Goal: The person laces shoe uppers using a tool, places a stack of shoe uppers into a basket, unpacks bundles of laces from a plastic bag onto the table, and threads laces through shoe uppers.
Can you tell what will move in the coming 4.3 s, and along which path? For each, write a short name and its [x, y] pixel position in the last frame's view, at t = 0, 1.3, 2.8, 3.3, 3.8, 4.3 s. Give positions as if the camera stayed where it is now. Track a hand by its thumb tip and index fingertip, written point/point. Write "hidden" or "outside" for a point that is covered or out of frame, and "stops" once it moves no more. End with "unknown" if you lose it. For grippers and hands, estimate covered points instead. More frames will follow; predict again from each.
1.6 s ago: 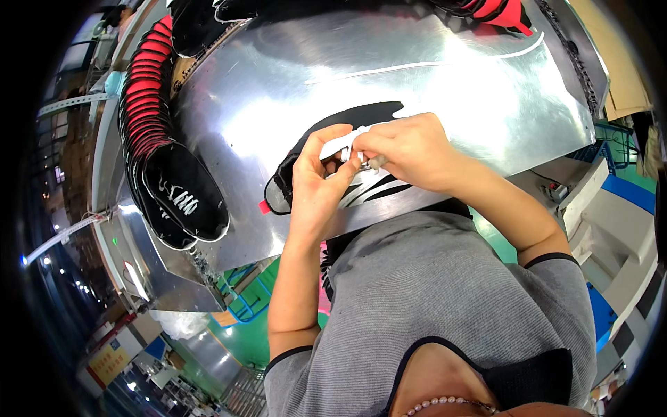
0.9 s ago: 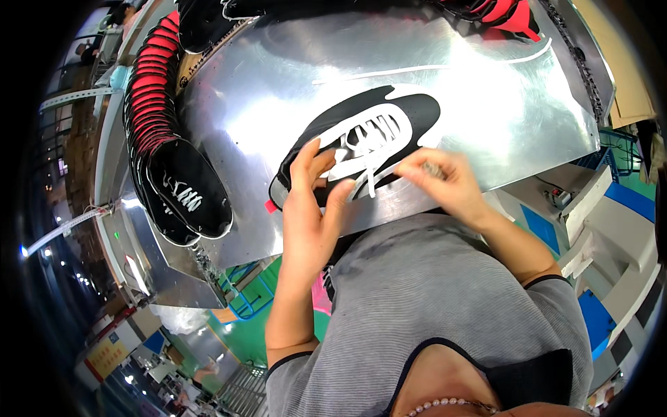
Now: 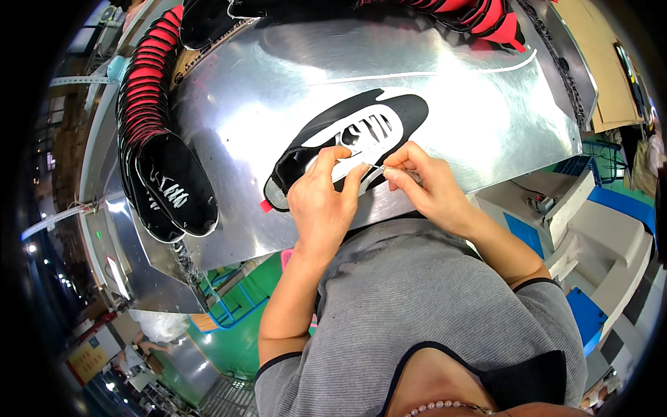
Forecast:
black and white shoe upper: [346, 148] [353, 161] [179, 203] [175, 190] stops
black and white shoe upper: hidden hidden hidden hidden [251, 48] [247, 146]
lacing hook tool: [390, 169] [387, 100] [334, 87] [346, 98] [436, 127] [537, 249]
white shoelace: [367, 136] [376, 154] [196, 217] [179, 198] stops
white shoelace: [429, 74] [429, 74] [429, 74] [470, 79] [422, 128] [439, 253]
left hand: [361, 166]/[345, 155] [342, 152]/[315, 142] [197, 166]/[177, 168] [247, 57]/[224, 48] [173, 68]/[161, 70] [378, 157]/[373, 121]
right hand: [389, 174]/[391, 169] [386, 106]/[389, 97] [338, 90]/[340, 82] [326, 114]/[311, 99] [419, 145]/[413, 139] [525, 275]/[521, 257]

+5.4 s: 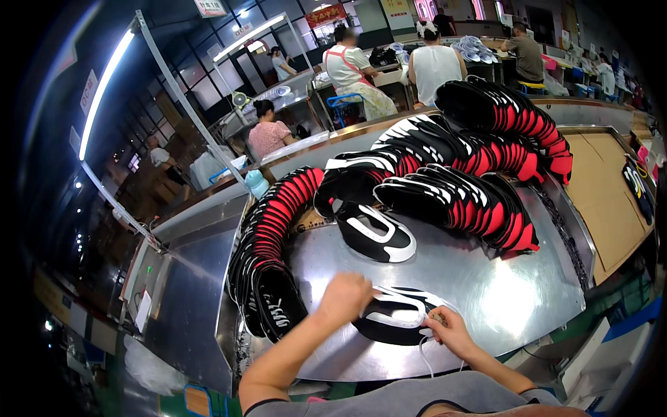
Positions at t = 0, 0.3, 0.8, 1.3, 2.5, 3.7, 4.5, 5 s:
black and white shoe upper: [401, 316] [391, 328] [393, 312] [391, 318] [384, 323] [375, 270] [400, 324] [397, 321]
lacing hook tool: [435, 318] [425, 307] [431, 310] [427, 318] [440, 314] [443, 364] [440, 302] [437, 328]
white shoelace: [425, 352] [427, 357] [428, 359] [427, 364] [425, 372] [399, 305] [426, 321] [424, 303]
left hand: [375, 294]/[366, 290] [386, 313]/[375, 331] [406, 308]/[417, 307] [409, 316]/[417, 315] [401, 326]/[409, 322] [366, 293]/[358, 285] [416, 325]/[409, 320] [418, 318]/[403, 324]
right hand: [425, 321]/[427, 323] [417, 309]/[416, 312] [422, 309]/[420, 310] [417, 318]/[416, 317] [441, 320]/[441, 309] [437, 374]/[442, 368] [424, 306]/[421, 302] [431, 328]/[434, 328]

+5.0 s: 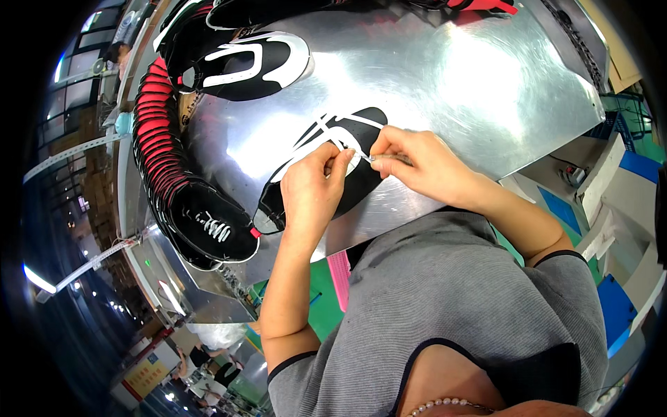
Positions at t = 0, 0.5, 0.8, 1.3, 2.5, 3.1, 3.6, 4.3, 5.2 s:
black and white shoe upper: [323, 169] [330, 176] [330, 178] [326, 181] [387, 161] [346, 146] [357, 149] [368, 161] [356, 161]
lacing hook tool: [386, 158] [369, 159] [396, 171] [399, 125] [486, 111] [432, 135] [410, 125] [403, 134] hidden
white shoelace: [344, 130] [343, 129] [368, 142] [403, 194] [278, 194] [398, 160] [394, 154] [403, 169] [388, 181]
left hand: [351, 153]/[335, 169] [359, 174]/[354, 160] [346, 189]/[351, 177] [361, 190]/[368, 190] [161, 244]/[160, 244] [376, 149]/[376, 146] [355, 132]/[366, 150] [374, 139]/[380, 151] [362, 155]/[375, 166]
right hand: [376, 164]/[382, 158] [371, 158]/[375, 142] [399, 174]/[407, 161] [372, 161]/[387, 122] [464, 136]/[465, 112] [409, 151]/[401, 136] [389, 132]/[392, 112] [392, 145]/[397, 123] [373, 146]/[373, 129]

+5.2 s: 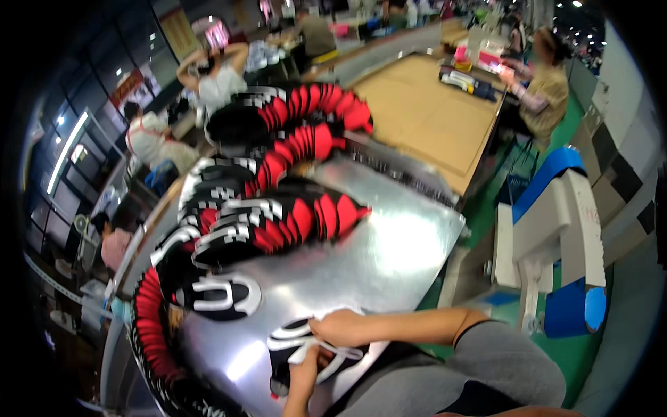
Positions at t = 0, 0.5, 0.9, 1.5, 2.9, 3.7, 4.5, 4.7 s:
black and white shoe upper: [313, 349] [321, 347] [321, 347] [315, 344] [318, 352] [316, 364] [316, 355] [311, 351]
lacing hook tool: hidden hidden hidden [340, 330] [331, 350] [315, 336] [313, 347] [349, 321]
white shoelace: [339, 357] [335, 345] [266, 377] [326, 339] [329, 360] [335, 357] [324, 360] [328, 343]
left hand: [315, 344]/[327, 350] [320, 340]/[313, 328] outside [328, 354]/[314, 351] [337, 368]/[332, 369] [317, 352]/[300, 350] [315, 360]/[296, 346] [305, 352]/[290, 343]
right hand: [321, 337]/[319, 327] [314, 322]/[312, 314] [322, 305]/[322, 298] [339, 335]/[334, 327] [331, 356]/[328, 351] [309, 347]/[310, 343] [316, 349]/[312, 341] [340, 333]/[342, 325]

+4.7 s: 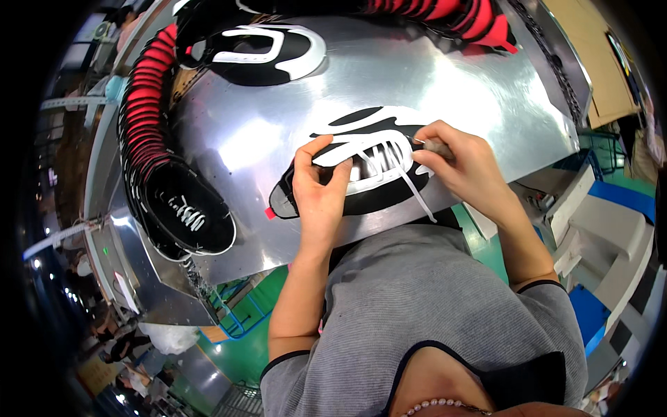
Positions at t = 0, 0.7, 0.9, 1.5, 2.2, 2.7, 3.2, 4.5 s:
black and white shoe upper: [356, 164] [364, 148] [361, 149] [368, 137] [351, 146] [342, 155] [345, 154] [344, 174]
lacing hook tool: [436, 148] [422, 194] [419, 235] [431, 183] [426, 183] [409, 134] [400, 142] [371, 182]
white shoelace: [386, 162] [392, 148] [395, 154] [394, 152] [404, 140] [376, 141] [375, 140] [376, 194]
left hand: [347, 161]/[332, 140] [376, 170]/[368, 155] [375, 165]/[368, 148] [386, 177]/[385, 165] [391, 176]/[389, 163] [365, 170]/[357, 158] [372, 169]/[358, 162] [363, 197]/[364, 194]
right hand: [415, 158]/[421, 147] [423, 195]/[426, 191] [423, 225]/[424, 219] [403, 198]/[403, 194] [408, 192]/[408, 192] [381, 140]/[381, 138] [378, 146]/[383, 130] [385, 186]/[370, 172]

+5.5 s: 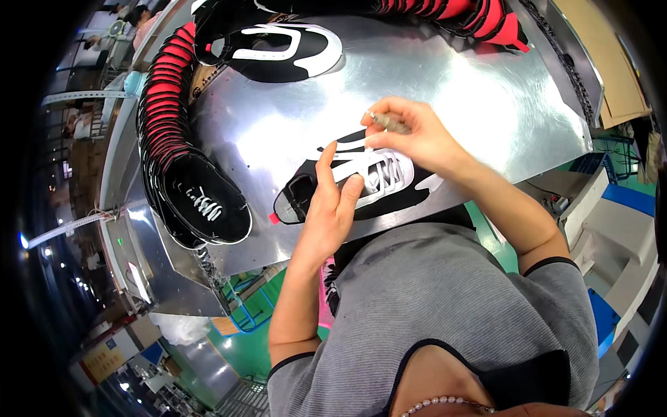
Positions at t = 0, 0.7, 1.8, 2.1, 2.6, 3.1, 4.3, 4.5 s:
black and white shoe upper: [356, 179] [350, 176] [358, 164] [354, 175] [355, 170] [354, 153] stops
lacing hook tool: [390, 123] [389, 148] [389, 136] [385, 147] [377, 165] [385, 191] [391, 178] [382, 176]
white shoelace: [379, 170] [381, 176] [369, 163] [367, 166] [363, 169] [372, 154] stops
left hand: [354, 175]/[332, 151] [365, 167]/[341, 149] [352, 164]/[330, 141] [354, 172]/[333, 144] [365, 174]/[348, 145] [345, 143]/[336, 127] [364, 180]/[350, 171] [369, 186]/[357, 174]
right hand: [370, 145]/[365, 130] [383, 150]/[384, 143] [379, 147]/[380, 133] [384, 135]/[381, 127] [378, 169]/[368, 162] [375, 198]/[366, 190] [389, 181]/[393, 178] [381, 178]/[388, 176]

